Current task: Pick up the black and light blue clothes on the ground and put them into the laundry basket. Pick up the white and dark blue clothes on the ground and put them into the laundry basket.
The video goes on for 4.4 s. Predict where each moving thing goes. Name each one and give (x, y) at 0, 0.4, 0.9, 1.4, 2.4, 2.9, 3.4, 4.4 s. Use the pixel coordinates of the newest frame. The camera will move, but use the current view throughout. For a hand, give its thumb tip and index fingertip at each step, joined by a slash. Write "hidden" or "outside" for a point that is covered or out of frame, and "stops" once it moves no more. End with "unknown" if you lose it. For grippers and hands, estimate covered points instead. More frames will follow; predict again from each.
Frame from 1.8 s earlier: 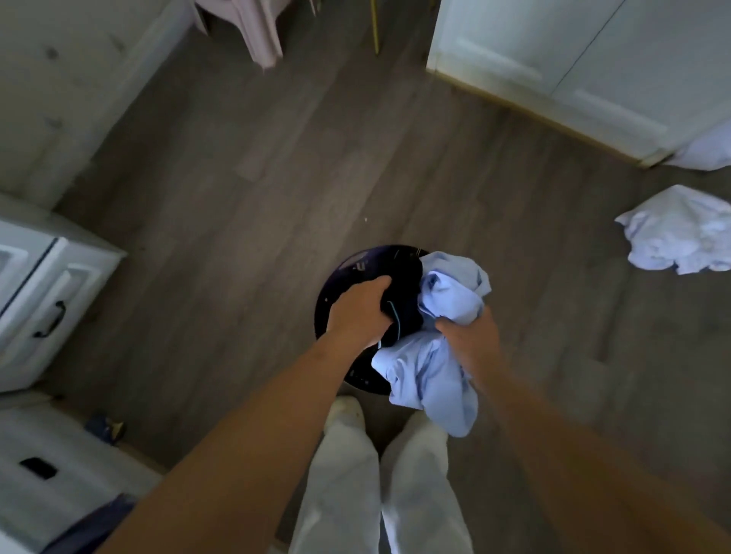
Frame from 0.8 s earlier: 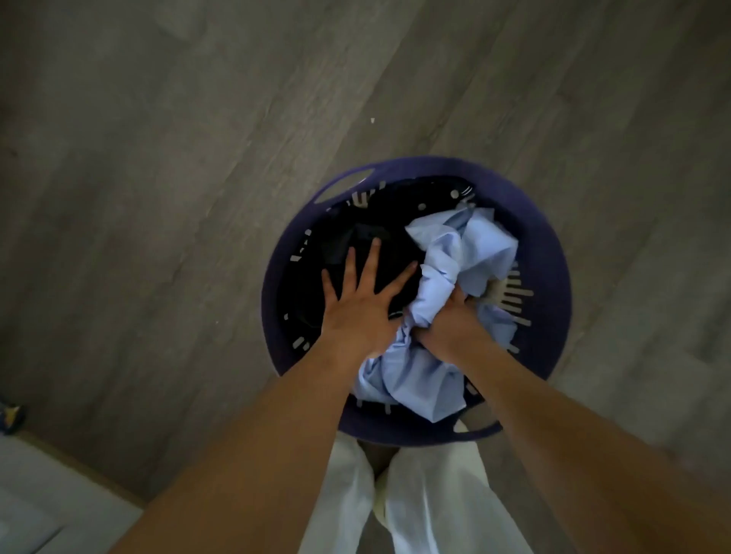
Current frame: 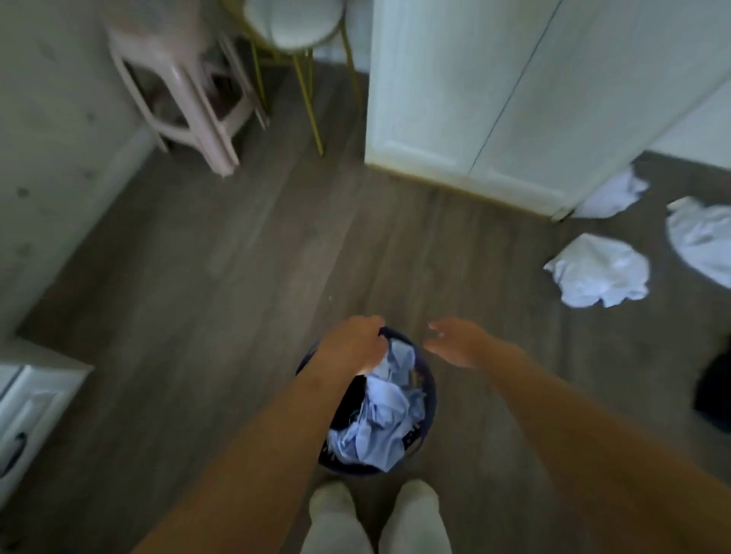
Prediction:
white collared shirt with dark label: (702, 238) (702, 238) (702, 238) (702, 238) (702, 238) (702, 238) (702, 238) (717, 251)
dark navy polo shirt: (715, 391) (715, 391) (715, 391) (715, 391) (715, 391) (715, 391) (715, 391) outside
left hand: (379, 331)/(379, 323) outside/(712, 83) unknown
right hand: (424, 341)/(430, 326) outside/(726, 161) unknown

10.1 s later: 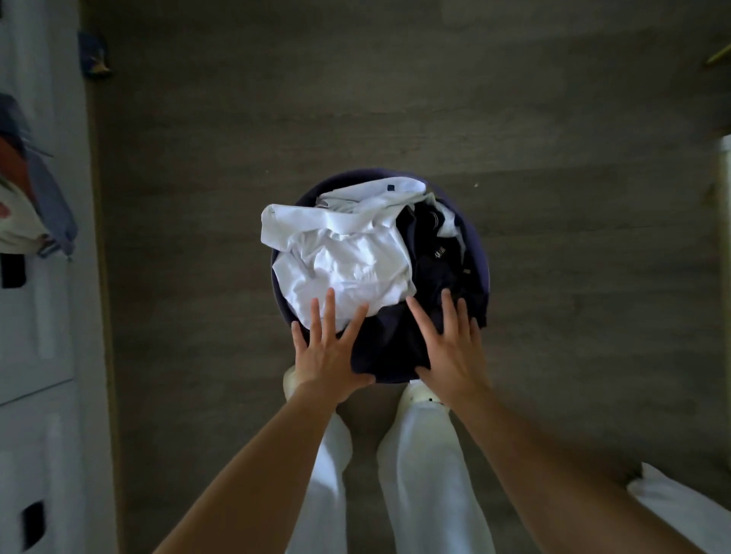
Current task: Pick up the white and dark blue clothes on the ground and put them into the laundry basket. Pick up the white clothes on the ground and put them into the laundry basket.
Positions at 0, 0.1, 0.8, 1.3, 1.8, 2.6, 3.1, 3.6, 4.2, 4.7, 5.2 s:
white collared shirt with dark label: (343, 251) (343, 251) (355, 244) (355, 243) (449, 363) stops
dark navy polo shirt: (423, 303) (423, 303) (403, 311) (400, 309) (414, 322) stops
left hand: (378, 376)/(363, 298) (371, 358)/(358, 280) (352, 289)/(354, 240) (351, 293)/(354, 236) (417, 216)/(415, 189) unknown
right hand: (415, 374)/(413, 301) (422, 350)/(410, 281) (393, 296)/(372, 235) (385, 292)/(371, 231) (555, 250)/(563, 206) unknown

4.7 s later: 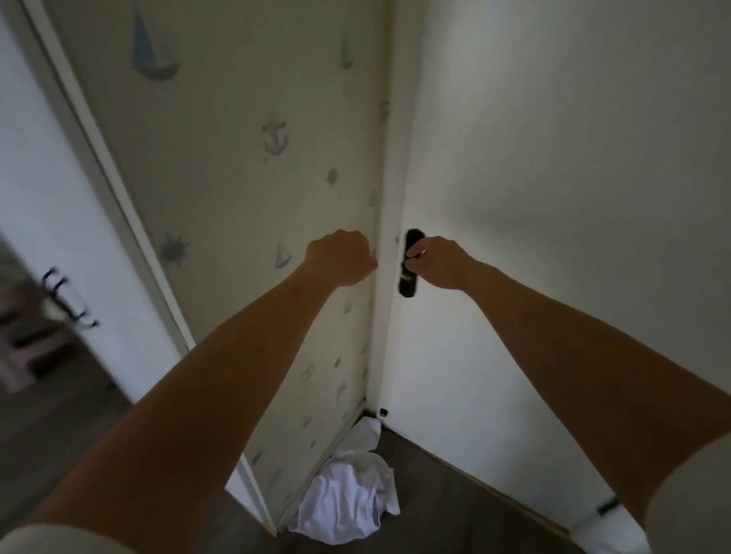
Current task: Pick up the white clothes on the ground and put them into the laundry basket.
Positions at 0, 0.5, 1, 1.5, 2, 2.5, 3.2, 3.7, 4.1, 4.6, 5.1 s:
pinkish white shirt: (348, 491) (348, 491) (348, 491) (348, 491) (343, 495) (326, 504) outside outside outside outside outside
left hand: (370, 259)/(365, 260) (303, 405)/(297, 411) (286, 514)/(284, 522) outside outside (297, 549)/(297, 542) outside unknown
right hand: (408, 263)/(409, 260) (336, 379)/(332, 378) (332, 472)/(330, 459) (335, 511)/(334, 468) (338, 495)/(342, 483) (329, 498)/(324, 496) outside/(64, 551) outside outside outside outside

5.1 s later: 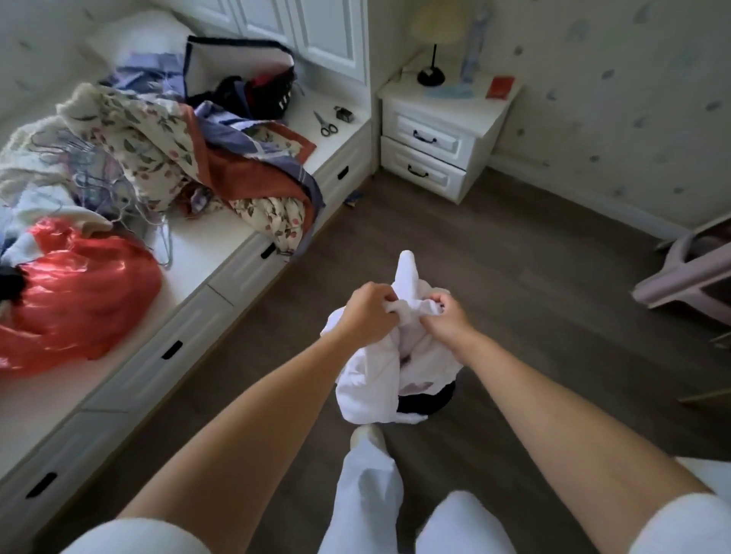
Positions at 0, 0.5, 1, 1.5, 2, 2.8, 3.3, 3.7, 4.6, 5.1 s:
white shirt: (368, 366) (374, 345) (371, 359) (374, 354) (369, 366) (381, 350) (391, 334) (384, 347) (377, 351) (394, 340)
pinkish white shirt: (426, 343) (413, 349) (408, 359) (410, 353) (423, 369) (427, 363) (434, 345) (430, 341) (421, 339) (428, 333)
left hand: (393, 313)/(393, 309) (383, 343)/(378, 312) (390, 367)/(382, 340) (383, 334)/(381, 327) (350, 342)/(353, 343) (390, 349)/(389, 355) (421, 342)/(419, 346) (390, 360)/(396, 353) (367, 371)/(359, 381) (417, 361)/(404, 341)
right hand: (420, 314)/(421, 301) (413, 350)/(421, 324) (403, 369)/(411, 340) (415, 351)/(417, 338) (433, 420)/(436, 414) (412, 395)/(420, 398) (435, 343)/(429, 345) (405, 356)/(404, 339) (409, 361)/(395, 347) (416, 361)/(416, 332)

